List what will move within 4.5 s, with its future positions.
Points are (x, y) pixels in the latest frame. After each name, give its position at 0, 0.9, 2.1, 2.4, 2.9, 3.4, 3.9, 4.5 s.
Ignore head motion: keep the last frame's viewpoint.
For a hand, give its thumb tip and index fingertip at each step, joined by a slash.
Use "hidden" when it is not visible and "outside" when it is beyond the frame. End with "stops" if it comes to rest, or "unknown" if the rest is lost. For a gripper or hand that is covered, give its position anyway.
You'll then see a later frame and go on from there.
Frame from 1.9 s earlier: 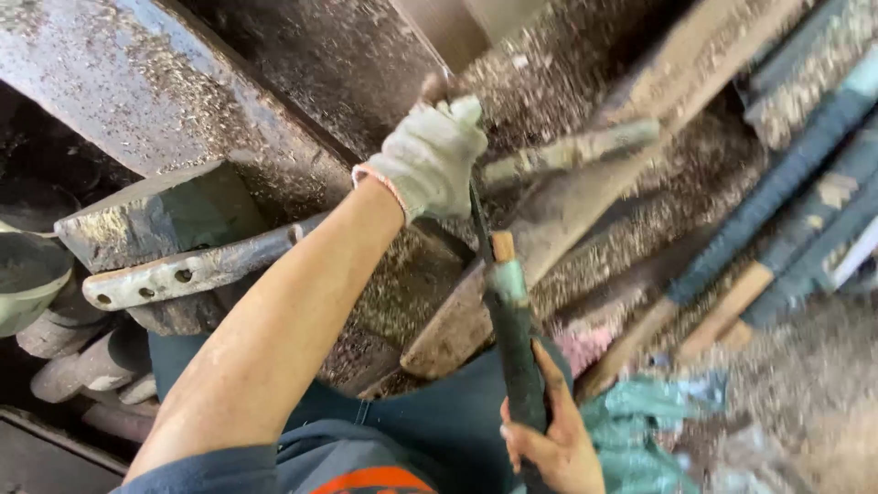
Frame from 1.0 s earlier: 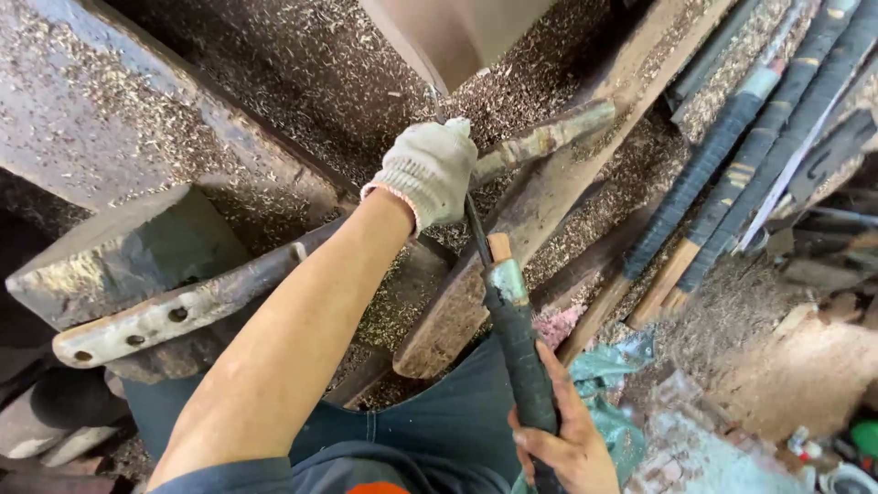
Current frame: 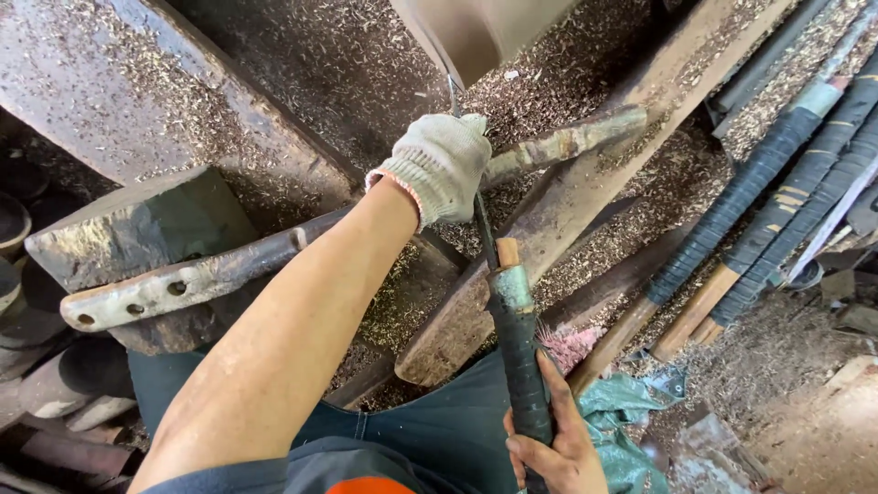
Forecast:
turning chisel with black-wrapped handle and shiny ferrule: (519, 350) (527, 340) (524, 337) (528, 335) (527, 330) (530, 326) (535, 342) (526, 352)
left hand: (459, 200)/(454, 170) (461, 200)/(457, 165) (459, 198)/(453, 155) (454, 199)/(451, 172) (459, 200)/(448, 168) (456, 197)/(445, 160) (469, 150)/(494, 117) (456, 167)/(496, 128)
right hand: (510, 442)/(542, 350) (521, 431)/(547, 337) (522, 424)/(544, 338) (527, 432)/(544, 336) (525, 426)/(548, 337) (528, 412)/(549, 324) (529, 429)/(555, 336) (524, 457)/(547, 360)

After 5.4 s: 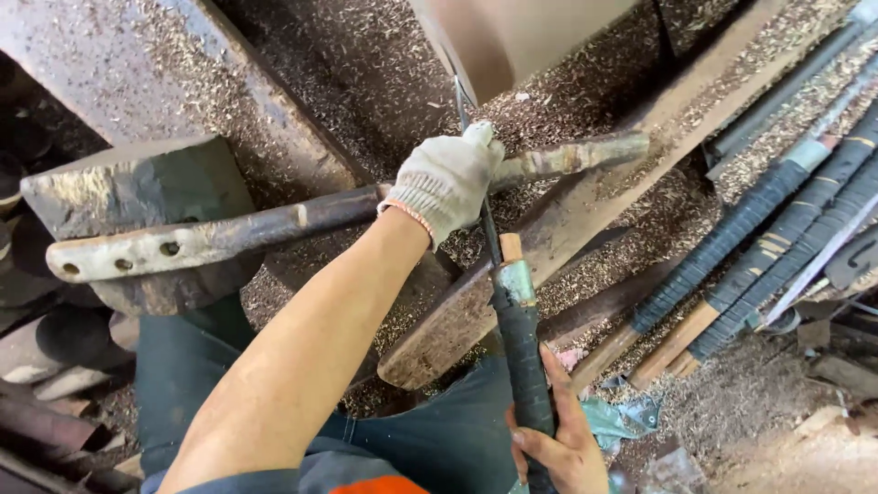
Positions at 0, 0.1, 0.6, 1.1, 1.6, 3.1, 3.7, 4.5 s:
turning chisel with black-wrapped handle and shiny ferrule: (521, 346) (520, 344) (525, 342) (527, 340) (529, 337) (534, 329) (537, 323) (540, 325)
left hand: (475, 176)/(482, 162) (486, 164)/(481, 153) (495, 153)/(481, 152) (464, 187)/(474, 162) (468, 191)/(473, 159) (469, 195)/(475, 157) (473, 202)/(478, 162) (476, 200)/(476, 161)
right hand: (516, 438)/(543, 346) (518, 438)/(544, 345) (521, 429)/(547, 344) (524, 431)/(547, 335) (525, 427)/(553, 340) (536, 415)/(557, 324) (539, 412)/(559, 323) (543, 408)/(562, 321)

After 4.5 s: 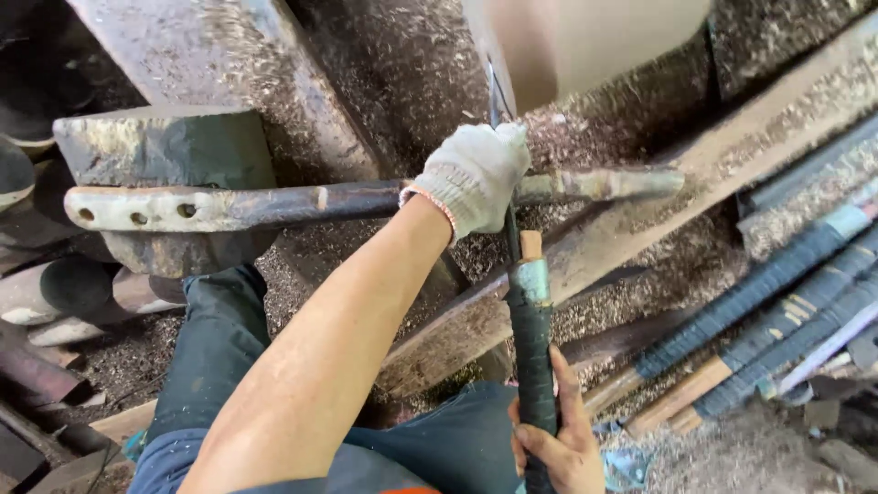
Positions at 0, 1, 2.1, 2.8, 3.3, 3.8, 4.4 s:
turning chisel with black-wrapped handle and shiny ferrule: (532, 343) (533, 336) (526, 324) (513, 320) (536, 343) (519, 378) (495, 426)
long wooden tool-rest bar with three holes: (373, 199) (372, 193) (375, 192) (345, 200) (344, 166) (386, 153) (387, 139)
left hand: (490, 205)/(498, 167) (485, 205)/(492, 173) (484, 201)/(489, 166) (474, 201)/(477, 169) (520, 154)/(510, 156) (442, 150)/(468, 145) (311, 130)/(319, 112)
right hand: (520, 430)/(556, 345) (522, 421)/(558, 341) (515, 408)/(546, 326) (510, 403)/(538, 327) (537, 436)/(560, 362) unknown

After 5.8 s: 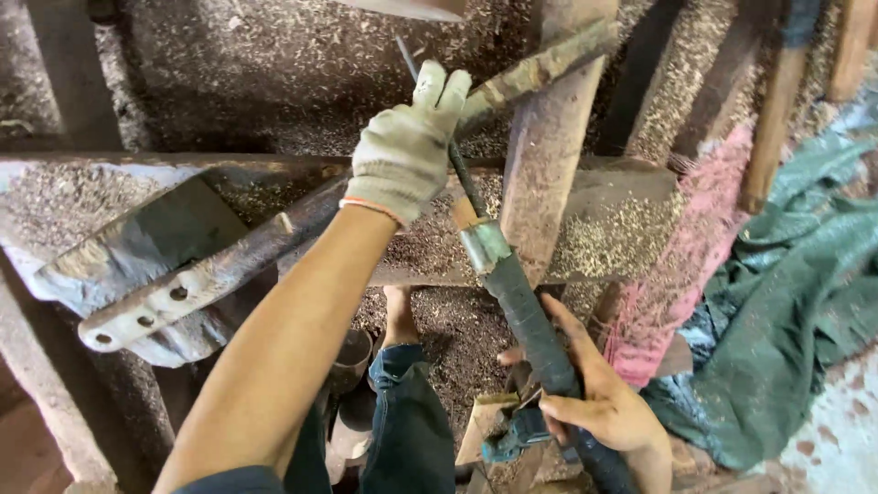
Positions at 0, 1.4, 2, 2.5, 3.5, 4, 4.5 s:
turning chisel with black-wrapped handle and shiny ferrule: (524, 313) (505, 295) (502, 304) (494, 306) (495, 309) (507, 306) (514, 298)
long wooden tool-rest bar with three holes: (350, 189) (361, 195) (357, 204) (356, 210) (361, 212) (358, 212) (357, 202)
left hand: (426, 122)/(464, 71) (423, 142)/(432, 108) (427, 154)/(439, 120) (438, 148)/(453, 114) (441, 152)/(456, 112) (441, 159)/(443, 129) (437, 138)/(436, 98)
right hand: (545, 400)/(547, 298) (534, 382)/(521, 288) (524, 393)/(524, 302) (509, 402)/(520, 311) (507, 409)/(524, 316) (530, 397)/(530, 305) (542, 384)/(532, 295)

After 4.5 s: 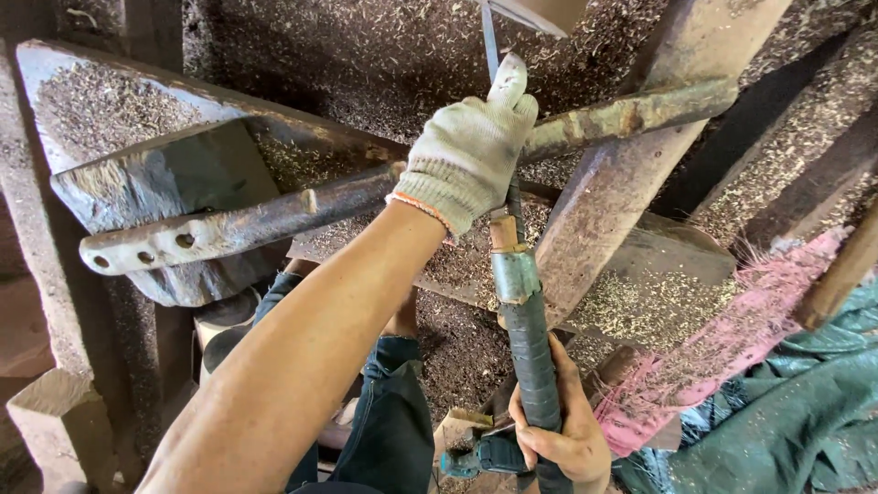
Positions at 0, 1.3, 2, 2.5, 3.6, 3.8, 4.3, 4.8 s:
turning chisel with black-wrapped handle and shiny ferrule: (528, 338) (551, 278) (502, 300) (549, 317) (517, 258) (516, 248) (539, 269) (556, 298)
long wooden tool-rest bar with three holes: (398, 178) (419, 188) (433, 194) (418, 174) (418, 191) (422, 187) (420, 188) (413, 182)
left hand: (507, 137)/(522, 92) (519, 151)/(548, 114) (546, 145)/(571, 112) (517, 148)/(529, 121) (527, 149)/(542, 128) (520, 156)/(548, 125) (517, 151)/(532, 132) (508, 164)/(517, 138)
right hand: (525, 433)/(546, 334) (498, 453)/(536, 347) (488, 472)/(544, 381) (540, 425)/(569, 333) (503, 437)/(544, 346) (495, 438)/(539, 348) (507, 442)/(547, 350) (520, 433)/(547, 340)

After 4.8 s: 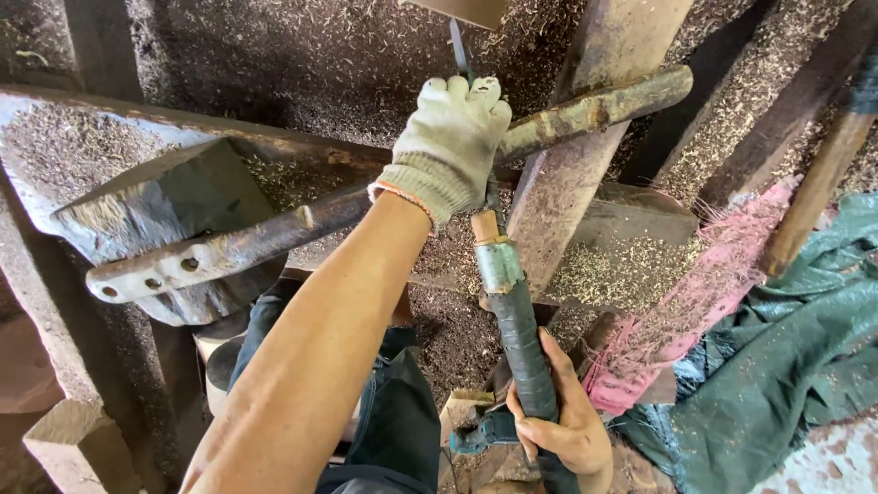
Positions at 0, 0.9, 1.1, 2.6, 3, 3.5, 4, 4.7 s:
turning chisel with black-wrapped handle and shiny ferrule: (517, 329) (504, 331) (538, 376) outside outside stops
long wooden tool-rest bar with three holes: (384, 195) (397, 185) (376, 185) hidden (499, 184) (445, 196) (445, 196) (373, 180)
turning chisel with dark-wrapped handle and pale green collar: (867, 82) (867, 82) (867, 82) (867, 82) outside outside outside (750, 260)
left hand: (474, 165)/(479, 137) (493, 152)/(509, 124) (517, 155)/(560, 80) unknown
right hand: (525, 428)/(540, 331) (489, 434)/(524, 340) (519, 465)/(568, 389) outside (860, 124)/outside outside unknown

